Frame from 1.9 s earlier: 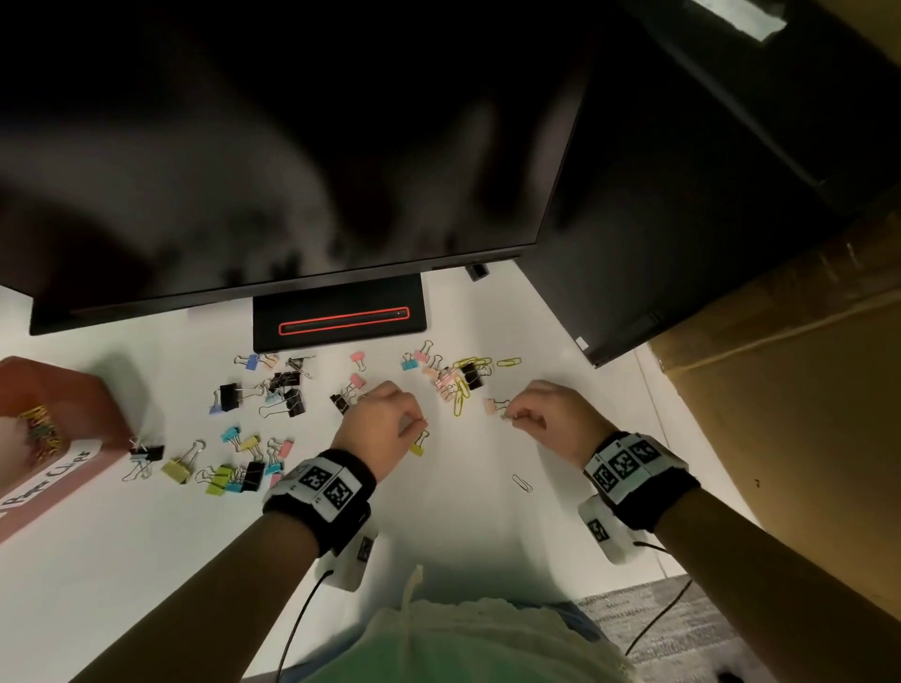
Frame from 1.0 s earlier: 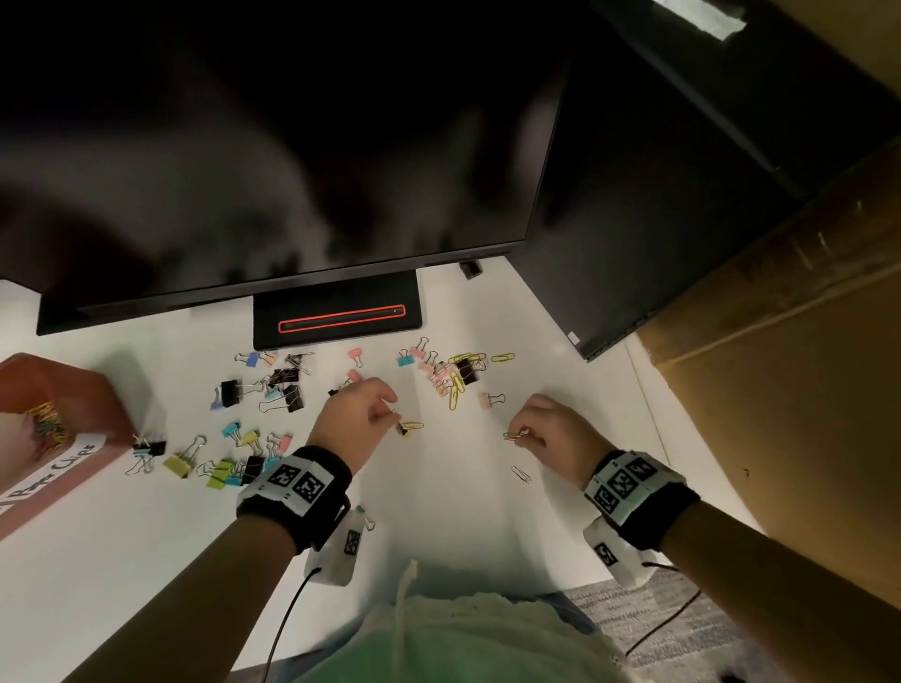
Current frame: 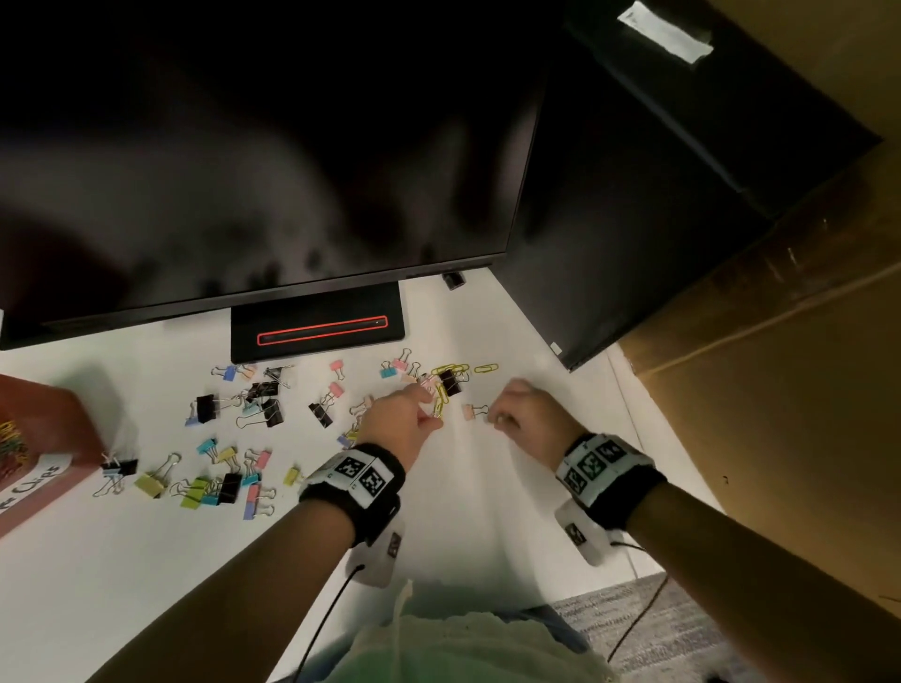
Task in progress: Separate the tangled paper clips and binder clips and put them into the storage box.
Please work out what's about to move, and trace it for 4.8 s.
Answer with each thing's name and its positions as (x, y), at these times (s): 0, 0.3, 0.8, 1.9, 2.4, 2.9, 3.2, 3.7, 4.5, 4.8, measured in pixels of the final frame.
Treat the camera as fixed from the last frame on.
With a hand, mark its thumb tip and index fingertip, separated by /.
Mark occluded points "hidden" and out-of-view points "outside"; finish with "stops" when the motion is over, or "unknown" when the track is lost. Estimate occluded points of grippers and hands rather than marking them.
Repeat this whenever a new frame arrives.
black binder clip: (449, 382) (449, 382) (449, 382) (449, 382) (449, 382) (449, 382) (449, 382) (460, 420) (394, 429) (394, 429)
bunch of green and yellow paper clips: (497, 417) (481, 364) (490, 360) (464, 382) (444, 352) (456, 372) (479, 376) (491, 378) (469, 410) (469, 412)
yellow paper clip: (438, 406) (442, 403) (449, 398) (422, 428) (361, 393) (370, 416) (410, 417) (384, 421) (337, 429) (316, 452)
left hand: (441, 417)/(429, 398) (435, 398)/(429, 392) (442, 407)/(452, 384) (417, 428)/(426, 406) (357, 399)/(366, 388) (362, 421)/(369, 378) (408, 417)/(420, 352) (458, 434)/(473, 412) (341, 432)/(342, 395) (313, 456)/(314, 419)
right hand: (500, 423)/(491, 424) (485, 367)/(479, 368) (482, 365)/(480, 363) (461, 383)/(456, 383) (440, 355)/(433, 351) (453, 373)/(452, 373) (472, 384)/(472, 380) (480, 391)/(478, 384) (467, 409)/(459, 408) (466, 411)/(463, 412)

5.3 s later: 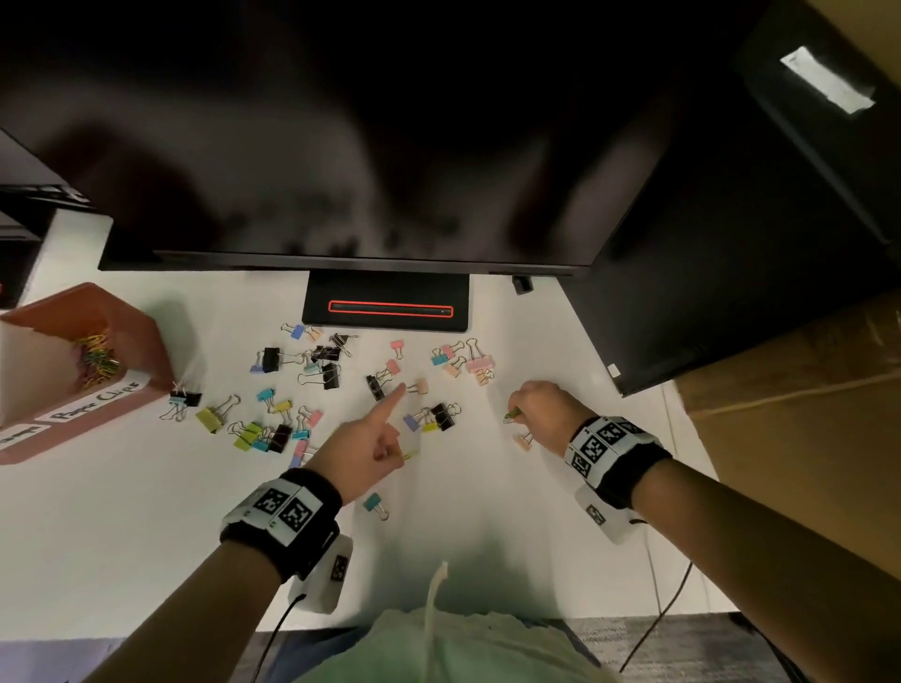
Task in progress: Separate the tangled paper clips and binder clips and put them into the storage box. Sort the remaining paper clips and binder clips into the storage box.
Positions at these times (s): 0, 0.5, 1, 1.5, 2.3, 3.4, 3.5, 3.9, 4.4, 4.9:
large black binder clip: (270, 359) (270, 359) (270, 359) (270, 359) (270, 359) (170, 383) (73, 385) (38, 402) outside outside
black and pale blue binder clip pair: (184, 399) (184, 399) (184, 399) (184, 399) hidden (38, 417) outside outside outside outside
large yellow binder clip: (210, 418) (210, 418) (210, 418) (210, 418) (210, 418) (210, 418) (210, 420) (213, 427) (217, 435) (220, 443)
black binder clip: (280, 438) (280, 438) (280, 438) (280, 438) (280, 438) (280, 438) (280, 438) (280, 438) (280, 438) (289, 418)
bunch of green and yellow paper clips: (511, 415) (468, 342) (462, 359) (115, 336) hidden hidden hidden hidden hidden hidden
yellow paper clip: (408, 455) (398, 430) (248, 377) hidden hidden hidden hidden hidden hidden hidden
left hand: (405, 459)/(405, 382) (397, 431)/(393, 364) (250, 386)/(259, 375) (44, 362)/(40, 355) (195, 426)/(199, 367) outside outside outside (213, 470)/(232, 409) (205, 452)/(226, 403)
right hand: (517, 412)/(512, 408) (468, 347)/(464, 341) (457, 362)/(452, 356) (109, 341)/(113, 334) (241, 374)/(240, 334) (112, 398)/(107, 379) outside outside (253, 471)/(250, 408) (274, 431)/(272, 407)

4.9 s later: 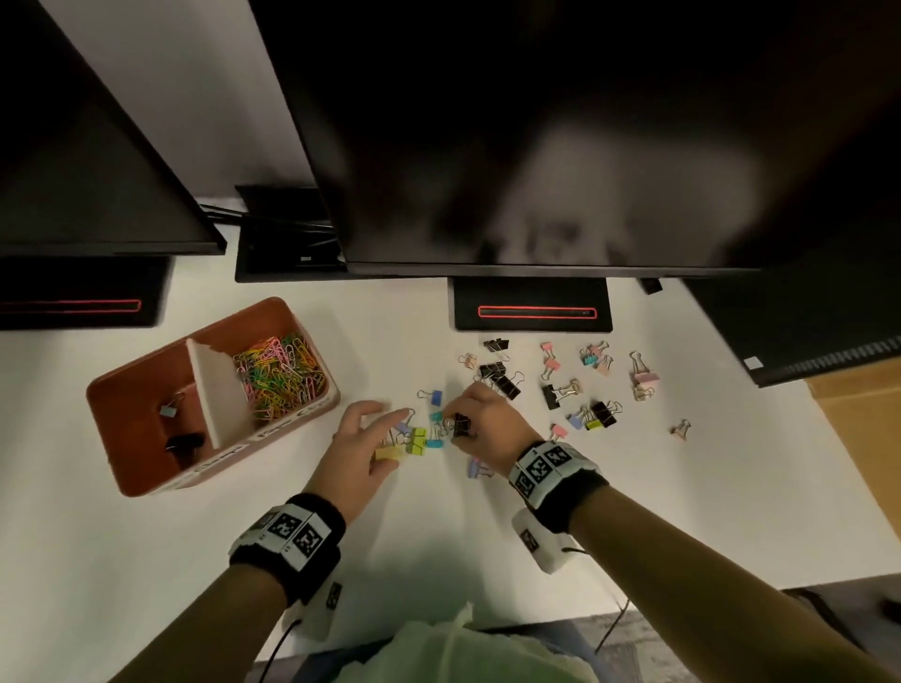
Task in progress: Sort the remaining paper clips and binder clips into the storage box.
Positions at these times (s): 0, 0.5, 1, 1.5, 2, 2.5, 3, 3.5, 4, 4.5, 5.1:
large yellow binder clip: (389, 452) (402, 463) (172, 427) (185, 422) (197, 418) hidden hidden hidden hidden hidden hidden
black binder clip: (460, 424) (480, 434) (241, 428) hidden hidden hidden hidden hidden hidden hidden hidden
teal binder clip: (436, 415) (436, 415) (436, 415) (436, 415) (436, 415) (436, 415) (424, 427) (390, 458) (130, 437) hidden hidden
teal binder clip: (434, 444) (434, 444) (434, 444) (434, 444) (434, 444) (434, 444) (470, 445) (460, 456) (270, 425) hidden hidden
left hand: (389, 462)/(407, 413) (405, 472)/(413, 452) (177, 447)/(164, 421) (174, 405)/(200, 392) (402, 446)/(416, 417) (423, 446)/(426, 441) (429, 433)/(432, 416) (392, 461)/(395, 458) (185, 424)/(180, 432) (233, 367)/(258, 367) (437, 398)/(444, 389)
right hand: (456, 438)/(446, 414) (472, 450)/(463, 422) (238, 453)/(218, 423) (267, 457)/(260, 408) (470, 469)/(461, 437) (464, 455)/(460, 442) (464, 458)/(461, 450) (454, 466)/(445, 463) (257, 447)/(250, 439) (325, 398)/(319, 370) (494, 404)/(482, 360)

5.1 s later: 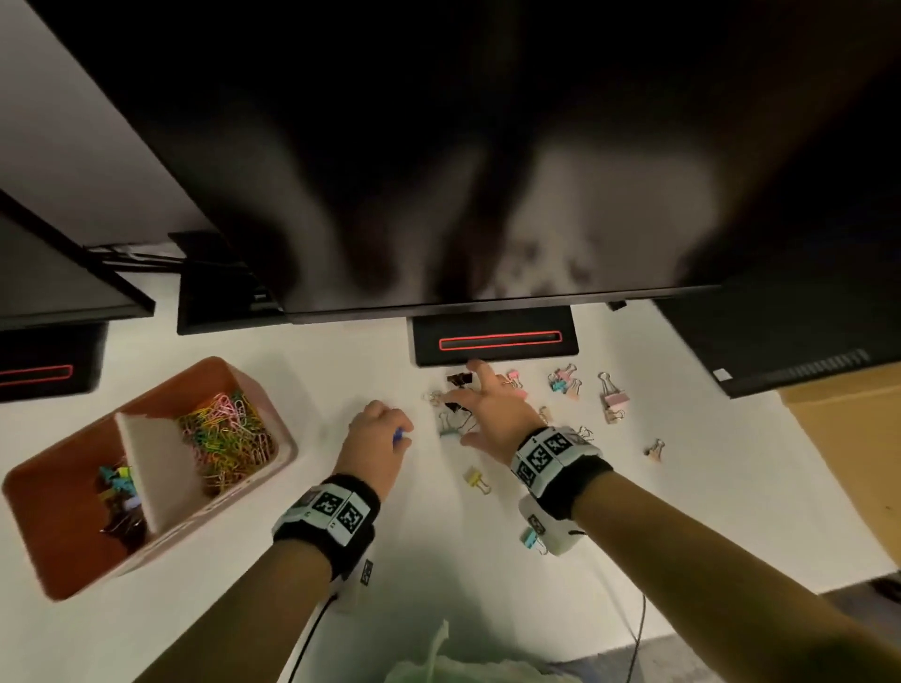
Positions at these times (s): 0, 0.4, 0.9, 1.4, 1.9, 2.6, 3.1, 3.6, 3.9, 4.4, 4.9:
small blue binder clip: (398, 435) (407, 441) (427, 429) (390, 441) (48, 533) hidden hidden hidden hidden hidden hidden
bunch of black binder clips: (459, 391) (465, 422) (471, 428) (467, 430) (155, 473) hidden hidden hidden hidden hidden hidden
black binder clip: (520, 428) (520, 428) (520, 428) (520, 428) (520, 428) (520, 428) (520, 428) (520, 428) (535, 437) (531, 457) (520, 461)
left hand: (402, 442)/(409, 431) (423, 447)/(424, 407) (439, 435)/(442, 414) (404, 442)/(410, 436) (90, 516)/(85, 514) (318, 503)/(331, 475) (476, 494)/(490, 475) (513, 451)/(528, 409) (528, 445)/(531, 436) (536, 463)/(534, 445) (529, 470)/(524, 459)
right hand: (462, 444)/(446, 397) (467, 443)/(458, 427) (468, 440)/(456, 426) (463, 445)/(450, 431) (154, 505)/(126, 484) (427, 501)/(415, 481) (538, 546)/(528, 539) (590, 458)/(563, 427) (574, 459)/(554, 432) (583, 460)/(560, 426) (573, 453)/(564, 449)

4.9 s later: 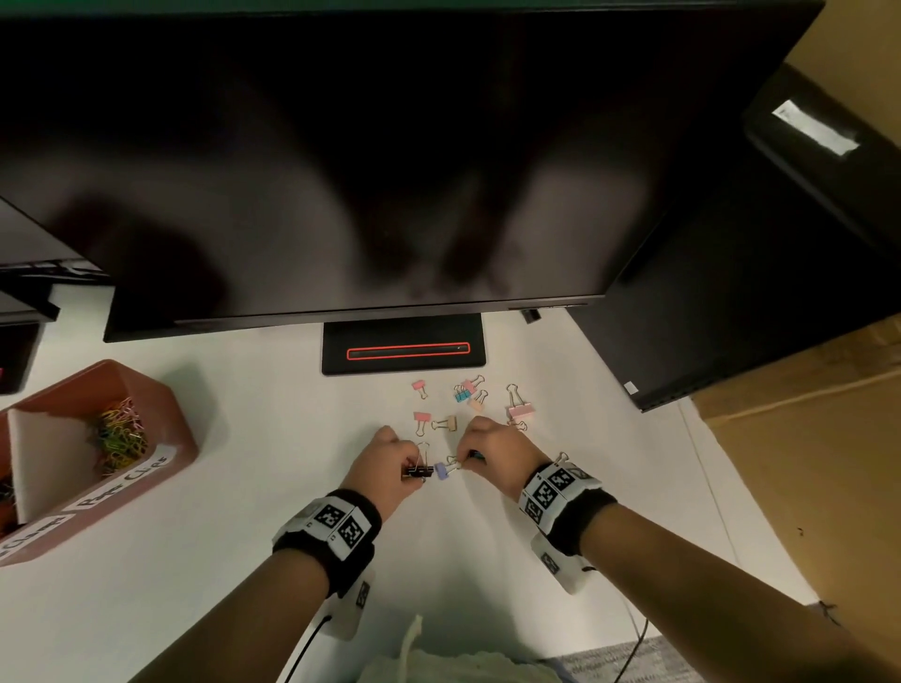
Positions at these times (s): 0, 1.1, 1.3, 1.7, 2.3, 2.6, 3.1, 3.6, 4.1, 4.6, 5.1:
black binder clip: (476, 456) (320, 470) (198, 472) hidden hidden hidden hidden hidden hidden hidden hidden
black binder clip: (417, 470) (245, 539) (124, 544) hidden hidden hidden hidden hidden hidden hidden hidden
small pink binder clip: (418, 384) (418, 384) (418, 384) (418, 384) (418, 384) (418, 384) (418, 386) (415, 397) (370, 446) hidden hidden
left hand: (421, 479)/(419, 467) (257, 546)/(237, 546) (134, 556)/(106, 563) outside (291, 436)/(300, 419) (418, 428)/(427, 403) (417, 416)/(421, 415) (417, 401)/(423, 387) (371, 452)/(378, 450) (131, 501)/(128, 498) outside
right hand: (466, 463)/(460, 459) (298, 483)/(297, 472) (167, 495)/(167, 481) outside (406, 498)/(398, 485) (450, 483)/(443, 481) (454, 436)/(441, 421) (467, 413)/(453, 399) (450, 469)/(428, 466) (222, 472)/(203, 467) outside

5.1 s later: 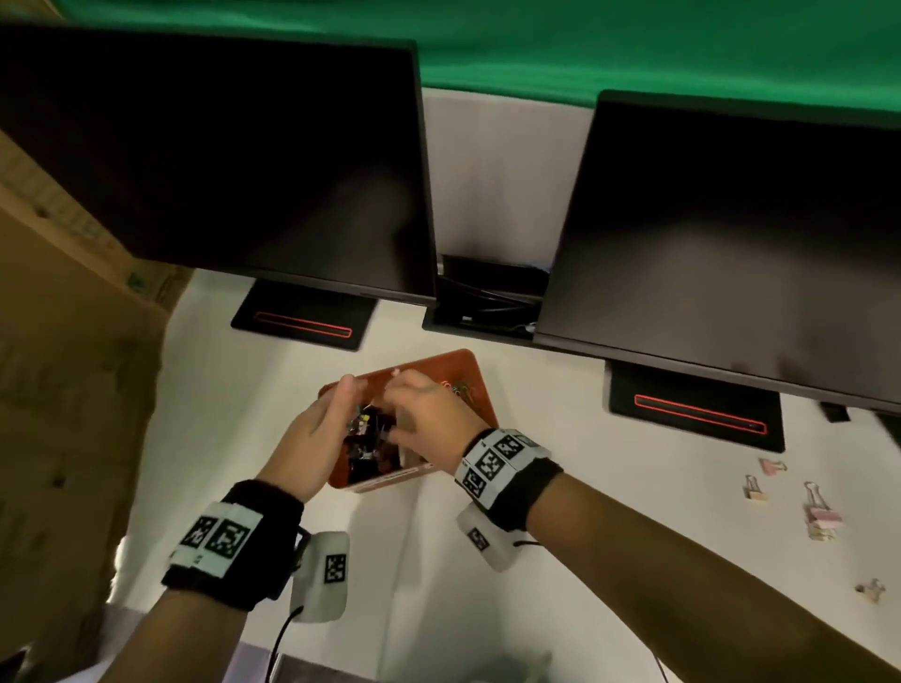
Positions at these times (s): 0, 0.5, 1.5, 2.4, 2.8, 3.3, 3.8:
large pink binder clip: (824, 517) (824, 517) (824, 517) (787, 537) (829, 521) (900, 586) (850, 566)
small pink binder clip: (769, 466) (769, 466) (769, 466) (707, 502) (717, 525) (837, 578) (749, 539)
left hand: (343, 376)/(379, 382) (703, 475)/(715, 459) (768, 497)/(770, 487) (714, 506)/(715, 501) (735, 534)/(743, 523) (848, 592)/(870, 568) (770, 552)/(775, 549)
right hand: (389, 433)/(377, 406) (773, 521)/(771, 490) (855, 568)/(848, 555) (785, 560)/(770, 517) (803, 528)/(802, 517) (894, 602)/(880, 570) (847, 583)/(835, 563)

